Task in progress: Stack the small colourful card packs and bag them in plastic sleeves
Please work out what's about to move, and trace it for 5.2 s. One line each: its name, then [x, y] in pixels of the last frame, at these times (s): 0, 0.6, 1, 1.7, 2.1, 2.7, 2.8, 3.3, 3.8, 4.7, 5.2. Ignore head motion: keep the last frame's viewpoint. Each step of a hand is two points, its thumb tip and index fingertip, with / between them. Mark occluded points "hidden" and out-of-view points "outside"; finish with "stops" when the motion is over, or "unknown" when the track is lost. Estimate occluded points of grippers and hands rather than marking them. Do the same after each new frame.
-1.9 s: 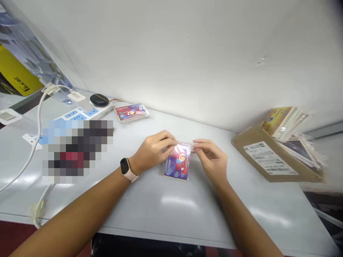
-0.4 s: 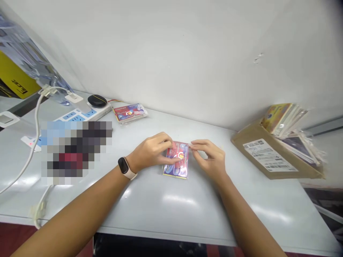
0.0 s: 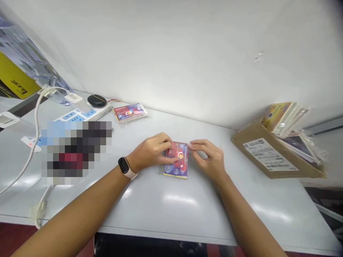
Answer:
left hand: [178, 157]/[171, 153] [179, 157]/[169, 153] [178, 157]/[169, 152] [178, 158]/[167, 152] [179, 159]/[169, 150] [180, 158]/[169, 148] [180, 157]/[169, 148] [177, 145]/[167, 142] [182, 149]/[175, 138] [176, 150]/[176, 143] [181, 153]/[178, 145]
right hand: [194, 149]/[190, 151] [193, 152]/[187, 154] [193, 154]/[186, 155] [188, 153]/[187, 159] [185, 153]/[186, 159] [185, 152]/[185, 158] [186, 152]/[187, 158] [189, 149]/[194, 157] [187, 151]/[195, 159] [186, 151]/[196, 160] [183, 151]/[198, 157]

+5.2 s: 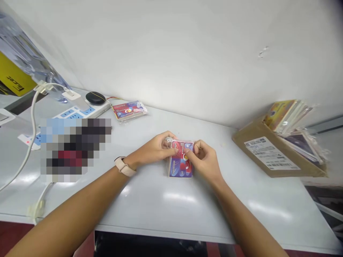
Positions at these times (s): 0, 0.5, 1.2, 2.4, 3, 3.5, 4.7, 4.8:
red and blue card pack in plastic sleeve: [181, 158] [181, 158] [179, 157] [179, 158] [178, 159] [182, 158] [158, 120] [152, 114]
left hand: [181, 152]/[178, 143] [182, 151]/[178, 143] [180, 150]/[177, 142] [179, 148]/[177, 144] [179, 148]/[177, 144] [174, 150]/[178, 142] [160, 125]/[155, 124] [151, 120]/[145, 115]
right hand: [183, 149]/[199, 155] [186, 150]/[199, 155] [188, 149]/[198, 155] [187, 150]/[198, 155] [186, 151]/[198, 155] [194, 147]/[196, 152] [201, 135]/[199, 137] [211, 133]/[209, 134]

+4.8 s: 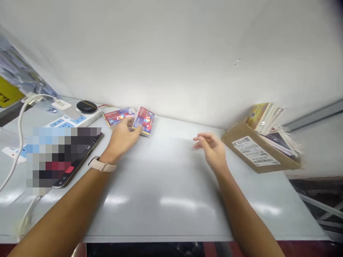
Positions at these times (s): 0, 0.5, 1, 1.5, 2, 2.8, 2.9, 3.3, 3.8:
yellow card pack in plastic sleeve: [256, 116] [256, 116] [257, 115] [211, 130] [168, 158] [164, 160] [164, 160] [163, 157] [164, 150]
left hand: [144, 126]/[138, 122] [148, 129]/[146, 124] [151, 139]/[154, 136] [156, 135]/[155, 127] [173, 159]/[174, 143] [170, 160]/[171, 149] [169, 159]/[170, 148] [168, 156]/[168, 146] [169, 152]/[166, 138]
right hand: [200, 136]/[199, 137] [247, 130]/[249, 128] [251, 130]/[256, 124] [224, 132]/[229, 131] [182, 152]/[182, 145] [187, 149]/[187, 154] [191, 146]/[191, 152] [197, 139]/[198, 145] [185, 145]/[185, 144]

